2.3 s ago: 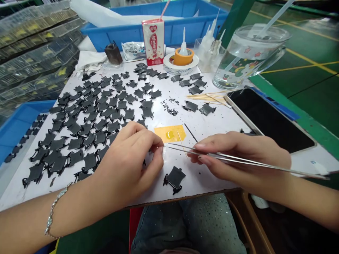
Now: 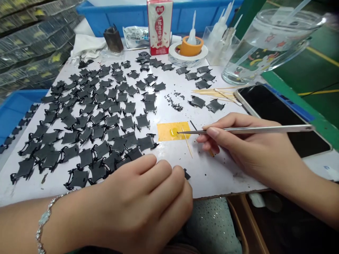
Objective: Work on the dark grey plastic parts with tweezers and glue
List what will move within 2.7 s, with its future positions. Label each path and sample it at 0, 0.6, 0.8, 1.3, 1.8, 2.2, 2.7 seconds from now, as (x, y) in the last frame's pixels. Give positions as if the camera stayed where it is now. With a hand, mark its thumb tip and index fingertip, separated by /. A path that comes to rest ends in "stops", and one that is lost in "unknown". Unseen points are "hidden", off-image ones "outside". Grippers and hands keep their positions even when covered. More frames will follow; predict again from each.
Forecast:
long metal tweezers: (246, 130) (253, 130) (251, 128) (250, 127) (249, 143) (247, 143) (246, 151)
dark grey plastic part: (185, 175) (178, 162) stops
left hand: (180, 202)/(184, 192) (172, 192)/(181, 176) (172, 191)/(180, 176) (171, 190)/(180, 176) (171, 197)/(181, 179) (169, 199)/(182, 180) (169, 202)/(181, 179)
right hand: (204, 130)/(207, 136) (208, 127)/(211, 132) (207, 125)/(209, 129) (206, 124)/(206, 129) (204, 145)/(212, 151) (199, 156)/(210, 153) (198, 156)/(206, 157)

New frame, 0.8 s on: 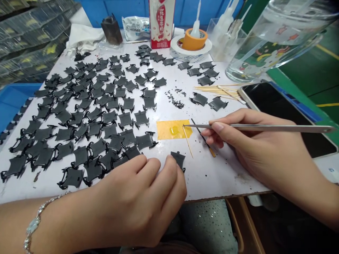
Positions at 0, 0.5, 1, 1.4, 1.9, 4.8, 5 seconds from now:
long metal tweezers: (258, 128) (257, 127) (257, 144) (254, 144) (252, 153) (237, 156) (236, 152)
left hand: (171, 192)/(179, 177) (170, 192)/(180, 176) (170, 199)/(181, 180) (167, 201)/(182, 181) (168, 204)/(181, 180) unknown
right hand: (210, 123)/(212, 128) (209, 123)/(209, 127) (206, 145)/(215, 152) (201, 156)/(212, 153) (199, 156)/(208, 157) (206, 156)/(211, 154) (208, 155)/(207, 148)

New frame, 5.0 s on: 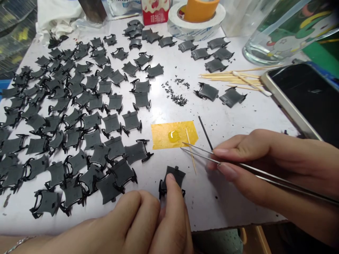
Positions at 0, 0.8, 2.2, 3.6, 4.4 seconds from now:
long metal tweezers: (265, 176) (265, 169) (294, 170) hidden hidden
left hand: (183, 229)/(180, 202) (186, 227)/(181, 202) (180, 231)/(181, 204) (180, 212)/(186, 192) (184, 216)/(187, 193)
right hand: (219, 173)/(219, 164) (217, 170)/(220, 162) (215, 140)/(253, 175) (235, 96)/(229, 136) (234, 119)/(260, 165)

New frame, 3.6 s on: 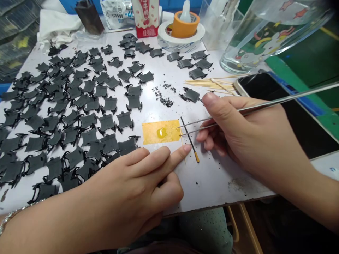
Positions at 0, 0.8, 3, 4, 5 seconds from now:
long metal tweezers: (260, 107) (265, 132) (235, 165) (278, 165) (286, 166)
dark grey plastic part: hidden hidden (166, 178) (34, 186) hidden
left hand: (168, 198)/(172, 180) (169, 199)/(173, 181) (164, 225)/(174, 205) (33, 235)/(17, 202) (98, 43)/(95, 38)
right hand: (202, 97)/(203, 129) (203, 115)/(223, 149) (199, 164)/(210, 159) (206, 143)/(209, 142) (212, 142)/(202, 146)

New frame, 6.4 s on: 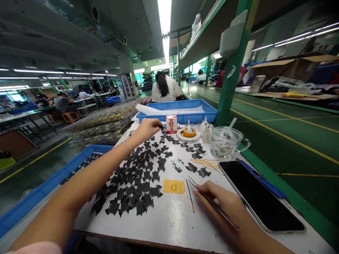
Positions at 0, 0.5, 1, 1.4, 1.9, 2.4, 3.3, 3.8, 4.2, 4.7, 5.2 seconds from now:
long metal tweezers: (213, 204) (210, 216) (203, 217) stops
dark grey plastic part: (161, 127) (166, 150) (173, 185) (181, 227) (173, 217) (174, 219) (174, 223) stops
wooden toothpick: hidden hidden hidden hidden (188, 183) (184, 183) (179, 205) (183, 190) (182, 188) (183, 197) (184, 204)
left hand: (164, 129)/(162, 127) (179, 247)/(186, 233) (182, 250)/(185, 237) (183, 253)/(187, 242) (177, 248)/(182, 237) (174, 252)/(182, 237) (171, 253)/(182, 247) outside/(182, 249) outside/(182, 248) outside/(182, 250) outside/(181, 245)
right hand: (202, 196)/(199, 198) (206, 208)/(205, 213) (182, 217)/(184, 213) (183, 206)/(182, 214) (181, 182)/(182, 184) (181, 181)/(184, 182) (176, 201)/(179, 203) (179, 191)/(183, 192) (180, 187)/(183, 190) (181, 194)/(186, 195) (179, 201)/(184, 202)

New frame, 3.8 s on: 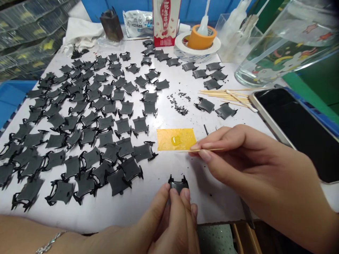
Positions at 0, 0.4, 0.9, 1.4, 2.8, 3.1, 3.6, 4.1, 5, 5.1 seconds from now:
dark grey plastic part: (179, 187) (178, 187) (178, 187) (177, 187) (188, 203) (200, 233) hidden (230, 210) (217, 192) (216, 192)
wooden toothpick: (204, 150) (198, 143) (207, 164) (204, 171) (197, 154) stops
thin black stick with orange tip: (207, 133) (207, 133) (207, 133) (207, 133) (211, 149) (233, 148) hidden (251, 181) (247, 183) (247, 184)
left hand: (181, 238)/(193, 217) (178, 239)/(193, 216) (181, 242)/(193, 219) (180, 238)/(193, 216) outside unknown
right hand: (197, 153)/(209, 157) (197, 144)/(203, 147) (203, 159)/(221, 164) (196, 169)/(211, 173) (210, 139)/(209, 135) (205, 138)/(190, 126) unknown

